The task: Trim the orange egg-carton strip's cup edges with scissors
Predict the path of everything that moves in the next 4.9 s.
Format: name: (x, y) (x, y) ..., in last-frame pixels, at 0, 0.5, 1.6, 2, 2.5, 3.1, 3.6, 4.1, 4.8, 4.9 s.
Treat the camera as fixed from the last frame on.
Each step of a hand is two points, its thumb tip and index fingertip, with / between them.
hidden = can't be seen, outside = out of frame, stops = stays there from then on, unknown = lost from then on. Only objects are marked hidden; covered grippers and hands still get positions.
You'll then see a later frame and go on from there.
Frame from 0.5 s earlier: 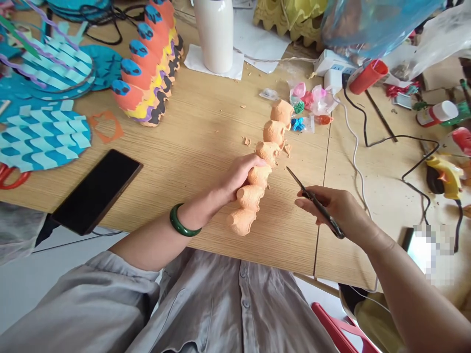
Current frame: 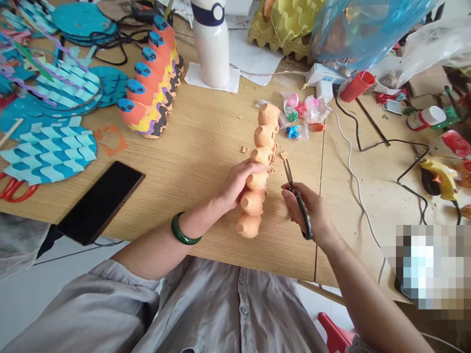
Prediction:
black-handled scissors: (297, 196) (276, 182) (300, 172) (294, 169) (278, 181) (277, 181) (277, 181) (279, 184) (287, 182) (285, 180)
right hand: (281, 191)/(283, 193) (273, 186)/(273, 176) (283, 174)/(282, 158) (280, 176)/(279, 165) (277, 188)/(275, 170) (279, 187)/(273, 170) (279, 186)/(274, 169) (282, 190)/(276, 171) (274, 187)/(275, 174) (273, 185)/(272, 175)

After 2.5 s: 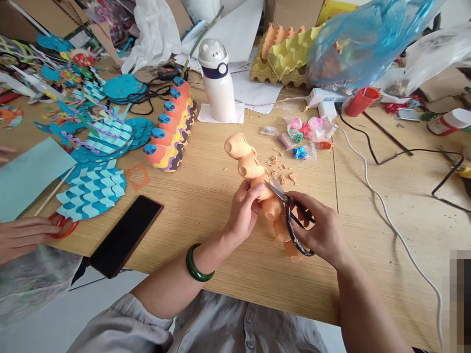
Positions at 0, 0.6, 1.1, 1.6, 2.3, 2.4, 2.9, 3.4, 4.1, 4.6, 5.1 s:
orange egg-carton strip: (264, 193) (267, 194) (268, 195) (272, 198) (264, 202) (262, 203) (258, 207) (259, 207) (261, 203) stops
black-handled scissors: (288, 207) (286, 208) (286, 207) (289, 210) (297, 207) (294, 206) (280, 207) (277, 207) (297, 200) (298, 212) (298, 214)
left hand: (264, 181)/(267, 176) (269, 181)/(271, 177) (271, 183)/(274, 177) (276, 188)/(276, 180) (260, 182)/(270, 179) (260, 181)/(270, 180) (249, 173)/(267, 176) (248, 177)/(264, 180) (258, 176)/(265, 178) (260, 178)/(267, 183) (263, 177)/(270, 184)
right hand: (287, 214)/(284, 196) (289, 214)/(281, 196) (289, 213)/(282, 195) (292, 216)/(284, 197) (283, 214)/(284, 198) (282, 212)/(281, 200) (284, 213)/(278, 196) (280, 210)/(275, 194) (285, 205)/(282, 197) (284, 216)/(278, 209) (283, 220)/(280, 210)

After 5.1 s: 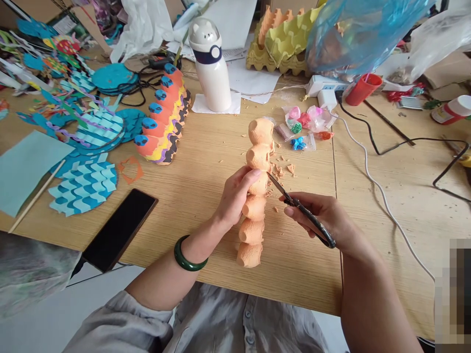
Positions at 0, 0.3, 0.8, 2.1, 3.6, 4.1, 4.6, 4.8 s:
orange egg-carton strip: (257, 193) (256, 193) (256, 196) (249, 198) (254, 208) (253, 211) (252, 214) (250, 211)
black-handled scissors: (296, 205) (296, 205) (297, 206) (296, 207) (321, 220) (322, 223) (319, 223) (312, 216)
left hand: (260, 167)/(267, 174) (262, 167)/(268, 174) (263, 170)/(268, 177) (260, 176)/(264, 182) (269, 189)/(276, 193) unknown
right hand: (280, 211)/(278, 202) (281, 215)/(279, 207) (282, 210)/(279, 210) (284, 210)/(279, 214) (304, 228)/(300, 225) (305, 231)/(302, 229) (306, 232)/(303, 221) (306, 220)/(299, 208)

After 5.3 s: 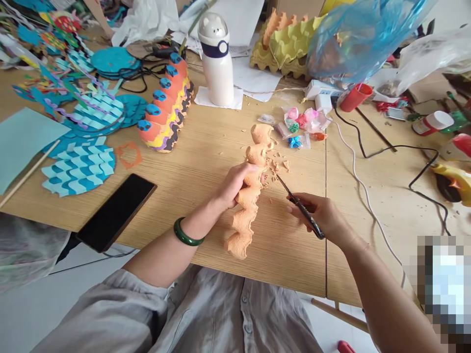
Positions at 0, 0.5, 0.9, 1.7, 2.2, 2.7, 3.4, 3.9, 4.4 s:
black-handled scissors: (297, 203) (301, 199) (300, 204) (296, 207) (291, 198) (291, 195) (282, 181) (278, 181) (278, 190)
left hand: (260, 165)/(259, 173) (260, 166)/(266, 174) (263, 170)/(270, 178) (262, 171)/(281, 180) (260, 166)/(266, 173) (261, 163)/(266, 159) (263, 164)/(263, 153) (261, 164)/(263, 155) (262, 171)/(264, 164)
right hand: (285, 206)/(287, 205) (289, 201)/(286, 205) (285, 207)/(283, 205) (289, 210)/(284, 199) (280, 200)/(282, 201) (286, 192)/(282, 205) (277, 164)/(279, 198) (261, 167)/(272, 193) (259, 171)/(272, 197)

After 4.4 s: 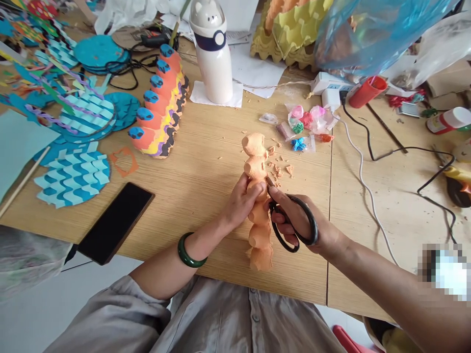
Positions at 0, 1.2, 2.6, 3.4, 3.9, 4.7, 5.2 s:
black-handled scissors: (280, 207) (279, 195) (296, 199) (294, 207) (288, 209) (289, 208) (284, 207)
left hand: (264, 181)/(266, 172) (264, 179)/(268, 193) (266, 180)/(272, 184) (260, 177)/(271, 178) (262, 180)/(272, 172) (267, 181)/(273, 170) (264, 180)/(268, 174)
right hand: (261, 186)/(274, 212) (281, 198)/(279, 186) (284, 198)/(283, 197) (285, 207)/(279, 210) (283, 201)/(274, 212) (276, 192)/(280, 218) (264, 190)/(276, 214)

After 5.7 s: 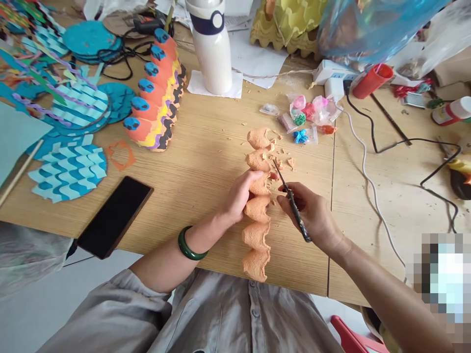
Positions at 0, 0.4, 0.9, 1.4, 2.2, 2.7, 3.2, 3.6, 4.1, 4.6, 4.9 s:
black-handled scissors: (291, 198) (282, 191) (282, 190) (282, 192) (288, 193) (294, 205) (293, 203) (287, 201) (295, 196) (283, 199) (284, 202)
left hand: (263, 169)/(270, 180) (266, 170)/(275, 183) (263, 168)/(275, 183) (265, 173)/(285, 178) (265, 171)/(276, 176) (262, 170)/(269, 163) (269, 173)/(275, 161) (268, 172)/(269, 158) (260, 168)/(268, 162) (259, 170)/(266, 173) (261, 171)/(267, 175)
right hand: (277, 198)/(279, 193) (282, 192)/(280, 180) (281, 193)/(279, 178) (281, 193)/(278, 182) (275, 192)/(276, 191) (291, 191)/(281, 213) (279, 185)/(290, 213) (266, 180)/(277, 208) (279, 196)/(284, 205) (285, 199)/(281, 190) (287, 200)/(281, 194)

